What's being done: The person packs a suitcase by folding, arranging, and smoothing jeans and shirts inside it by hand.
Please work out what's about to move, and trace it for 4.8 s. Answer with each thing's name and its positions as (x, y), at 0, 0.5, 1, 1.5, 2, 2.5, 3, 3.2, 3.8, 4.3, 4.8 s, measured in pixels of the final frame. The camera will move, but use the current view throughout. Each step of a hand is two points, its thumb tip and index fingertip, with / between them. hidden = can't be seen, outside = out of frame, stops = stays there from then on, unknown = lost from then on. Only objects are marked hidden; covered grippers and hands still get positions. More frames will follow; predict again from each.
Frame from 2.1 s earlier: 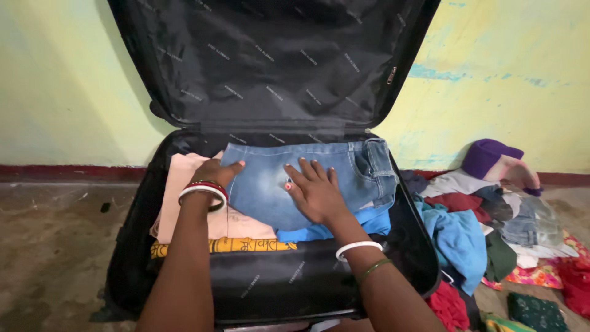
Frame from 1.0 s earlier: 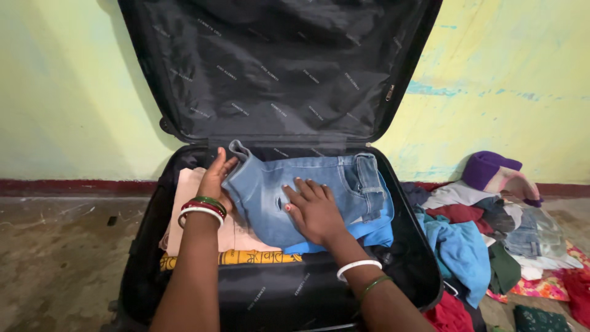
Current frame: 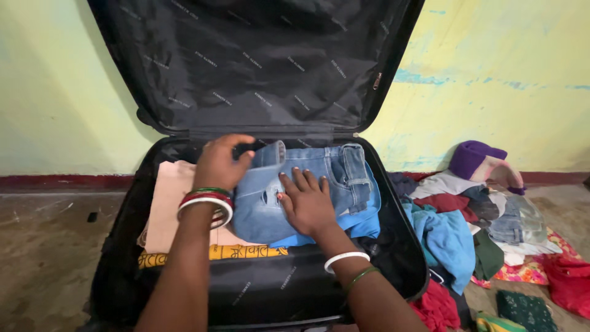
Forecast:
blue denim shorts: (300, 189) (284, 188) (281, 192) (276, 183) (272, 187) (261, 188) (266, 137) (275, 113) (323, 103) (349, 160) (377, 160)
left hand: (250, 154)/(249, 139) (289, 187)/(286, 177) (291, 182)/(285, 169) (319, 196)/(314, 173) (308, 178)/(293, 136) (306, 142)/(314, 131) (295, 19)/(323, 7) outside outside (376, 62)/(374, 56) outside/(400, 34)
right hand: (280, 197)/(283, 174) (285, 202)/(288, 181) (299, 188)/(298, 184) (354, 161)/(372, 152) (337, 167)/(344, 169) (336, 171)/(342, 123) (339, 155)/(339, 132) (353, 112)/(364, 106) (472, 25)/(454, 23) (470, 5)/(444, 12) (363, 55)/(387, 7)

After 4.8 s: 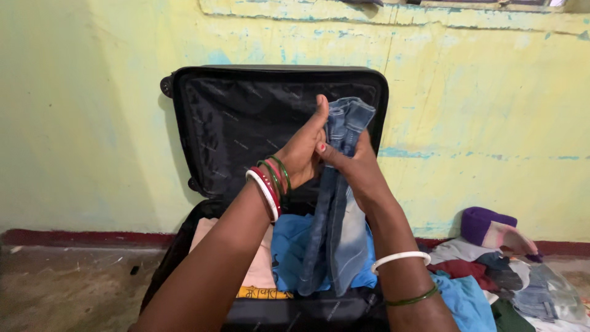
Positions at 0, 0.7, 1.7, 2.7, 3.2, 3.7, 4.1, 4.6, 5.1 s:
blue denim shorts: (339, 198) (343, 202) (341, 155) (313, 226) (306, 225) (303, 235) (304, 232) (287, 226) (285, 231)
left hand: (322, 101)/(345, 132) (336, 136)/(352, 138) (292, 194)/(290, 172) (321, 237)/(313, 224) (326, 232)/(319, 213) (329, 221)/(322, 207) (329, 221)/(323, 207) (249, 190)/(275, 199) (263, 214)/(262, 198)
right hand: (321, 144)/(337, 120) (347, 141)/(355, 129) (382, 129)/(363, 121) (367, 221)/(365, 217) (362, 225)/(361, 228) (361, 228)/(356, 225) (355, 218)/(351, 216) (271, 248)/(282, 210) (265, 263)/(266, 222)

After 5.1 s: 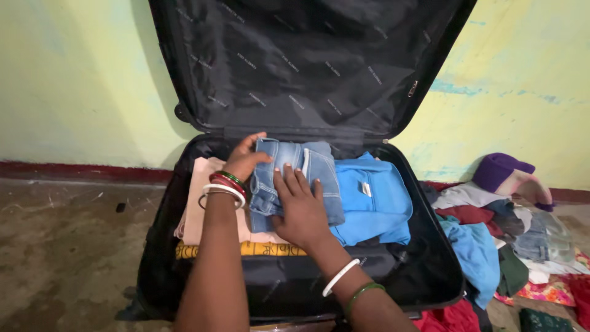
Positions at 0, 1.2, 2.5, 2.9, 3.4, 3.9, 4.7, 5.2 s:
blue denim shorts: (297, 180) (296, 188) (307, 172) (346, 168) (356, 189) (361, 193) (353, 195) (356, 196)
left hand: (269, 157)/(265, 135) (287, 166)/(287, 150) (282, 146)/(269, 155) (322, 144)/(287, 137) (339, 174)/(307, 150) (355, 157)/(340, 130) (356, 168)/(345, 149) (355, 169)/(344, 149)
right hand: (275, 221)/(278, 171) (297, 172)/(308, 148) (340, 156)/(336, 154) (382, 148)/(380, 143) (387, 181)/(384, 162) (372, 167)/(376, 151) (357, 168)/(369, 152) (357, 172)/(371, 153)

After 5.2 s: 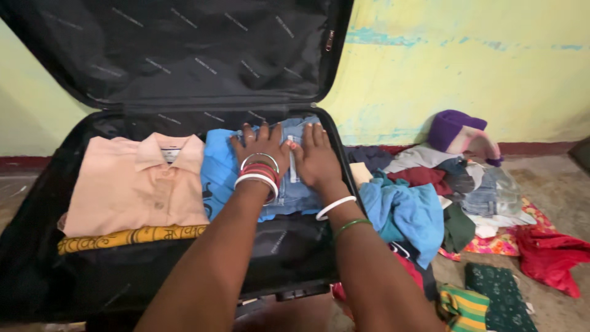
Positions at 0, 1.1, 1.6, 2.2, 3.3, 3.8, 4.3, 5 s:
light blue shirt with navy striped trim: (410, 214) (410, 214) (410, 214) (435, 210) (426, 200) (428, 127) (366, 96) (402, 143)
left hand: (288, 141)/(278, 121) (330, 147)/(328, 143) (407, 170)/(397, 168) (420, 203)/(403, 196) (424, 158)/(423, 144) (409, 51)/(415, 44) (337, 2)/(347, 2) (335, 89)/(325, 79)
right hand: (294, 145)/(309, 124) (334, 150)/(338, 155) (399, 170)/(399, 164) (411, 207)/(420, 191) (450, 155)/(446, 142) (421, 139)/(440, 94) (366, 164)/(371, 130) (493, 100)/(492, 85)

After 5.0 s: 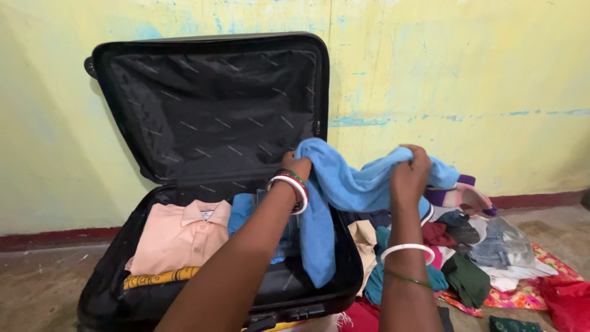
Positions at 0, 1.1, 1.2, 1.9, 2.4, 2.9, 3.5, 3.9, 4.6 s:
light blue shirt with navy striped trim: (350, 189) (291, 223) (290, 219) (250, 241) (254, 247) (246, 225) (243, 205) (226, 191) (264, 247)
left hand: (308, 157)/(304, 151) (263, 156)/(274, 161) (258, 151)/(269, 153) (228, 179)/(231, 182) (236, 227)/(236, 207) (219, 169)/(219, 158) (194, 141)/(189, 123) (182, 158)/(190, 142) (263, 229)/(261, 221)
right hand: (406, 155)/(403, 146) (297, 193)/(303, 167) (296, 201)/(308, 184) (241, 219)/(235, 213) (260, 226)/(258, 202) (286, 223)/(296, 198) (309, 176)/(312, 180) (333, 116)/(331, 110) (299, 205)/(298, 199)

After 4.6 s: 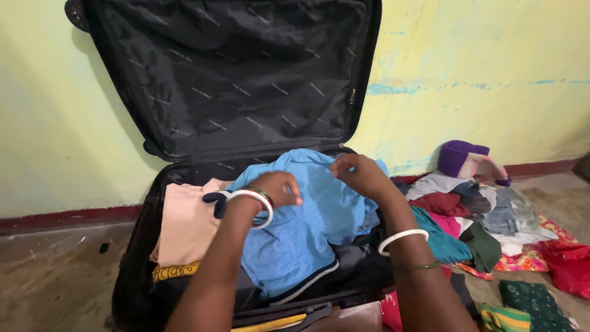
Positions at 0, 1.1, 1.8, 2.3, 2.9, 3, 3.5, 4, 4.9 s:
light blue shirt with navy striped trim: (300, 221) (301, 194) (294, 211) (297, 213) (301, 200) (300, 195) (306, 172) (313, 148) (281, 187)
left hand: (299, 202)/(294, 193) (293, 199)/(294, 193) (226, 138)/(227, 152) (316, 179)/(301, 150) (288, 127)/(293, 104) (295, 126)/(300, 97) (243, 142)/(242, 104) (242, 105)/(273, 112) (237, 186)/(234, 178)
right hand: (336, 175)/(333, 169) (315, 219)/(301, 203) (350, 126)/(344, 120) (344, 119)/(334, 117) (323, 168)/(331, 133) (337, 165)/(349, 147) (355, 124)/(367, 89) (367, 111)/(384, 79) (342, 180)/(339, 179)

